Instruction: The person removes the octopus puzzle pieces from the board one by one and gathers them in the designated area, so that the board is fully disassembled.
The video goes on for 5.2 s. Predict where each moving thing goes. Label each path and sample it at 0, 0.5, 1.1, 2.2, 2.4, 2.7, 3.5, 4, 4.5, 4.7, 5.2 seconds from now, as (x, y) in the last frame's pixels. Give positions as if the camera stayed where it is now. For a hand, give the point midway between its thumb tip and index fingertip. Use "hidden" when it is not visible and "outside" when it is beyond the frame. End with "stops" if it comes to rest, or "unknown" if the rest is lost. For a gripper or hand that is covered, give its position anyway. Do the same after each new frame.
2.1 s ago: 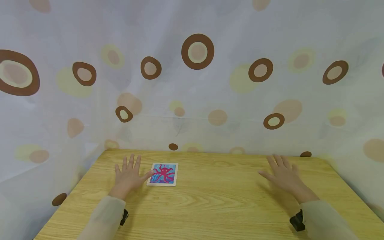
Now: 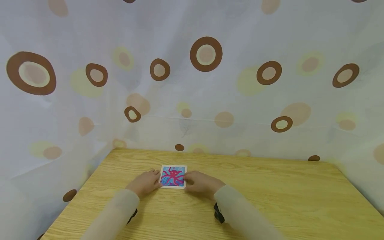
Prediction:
wooden octopus puzzle board: (173, 177) (191, 190) (213, 209) (216, 213) stops
small blue corner puzzle piece with red tip: (166, 170) (183, 182) (203, 199) stops
blue puzzle piece with red octopus head top: (174, 170) (191, 182) (212, 199) hidden hidden hidden hidden hidden hidden hidden hidden
light blue corner puzzle piece with red stripe: (181, 170) (199, 182) (221, 199) hidden hidden hidden hidden hidden hidden hidden hidden
blue edge puzzle piece with red tentacles: (165, 177) (182, 190) (203, 208) stops
left hand: (167, 177) (185, 193) (204, 215) (207, 205) stops
right hand: (188, 181) (207, 195) (231, 216) (211, 199) stops

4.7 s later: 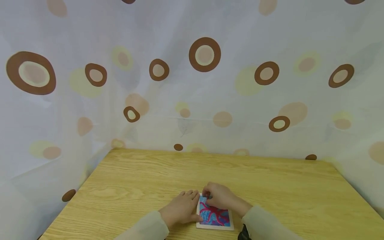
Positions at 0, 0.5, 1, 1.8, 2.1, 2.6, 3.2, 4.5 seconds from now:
small blue corner puzzle piece with red tip: (204, 199) (204, 199) (204, 199) (204, 198) (206, 195) (233, 176) (242, 177) hidden
right hand: (208, 197) (209, 198) (208, 196) (210, 192) (213, 188) (237, 171) (246, 171) (236, 172)

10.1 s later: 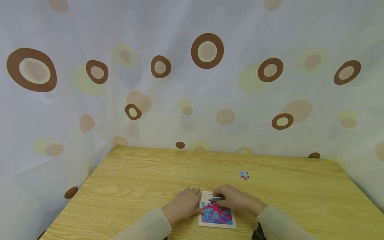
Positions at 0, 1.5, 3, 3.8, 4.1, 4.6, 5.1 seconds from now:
blue puzzle piece with red octopus head top: (217, 199) (277, 176) (281, 177) stops
right hand: (218, 199) (280, 171) (246, 174) (224, 199) (225, 199) (225, 195) (226, 195)

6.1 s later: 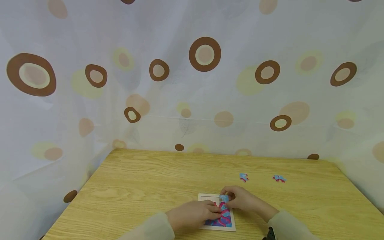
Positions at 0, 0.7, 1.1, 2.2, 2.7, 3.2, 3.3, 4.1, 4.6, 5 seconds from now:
light blue corner puzzle piece with red stripe: (224, 199) (224, 199) (233, 190) (312, 181) (317, 183) (322, 184) stops
left hand: (220, 214) (220, 214) (220, 214) (208, 206) stops
right hand: (225, 198) (226, 197) (238, 186) (314, 174) unknown

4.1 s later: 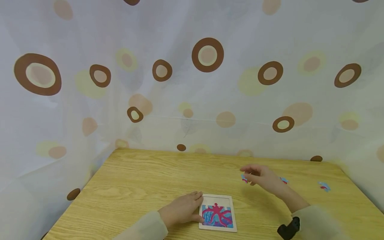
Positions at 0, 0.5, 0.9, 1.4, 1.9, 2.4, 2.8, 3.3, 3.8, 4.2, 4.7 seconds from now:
blue edge puzzle piece with red tentacles: (207, 211) (207, 211) (206, 210) (206, 210) (207, 209) (212, 206) (236, 198) (253, 207) (256, 211) stops
right hand: (245, 170) (217, 197) (211, 204) (212, 206) (213, 202) (218, 199) (240, 192) (256, 199) (258, 204) (258, 204) (245, 196)

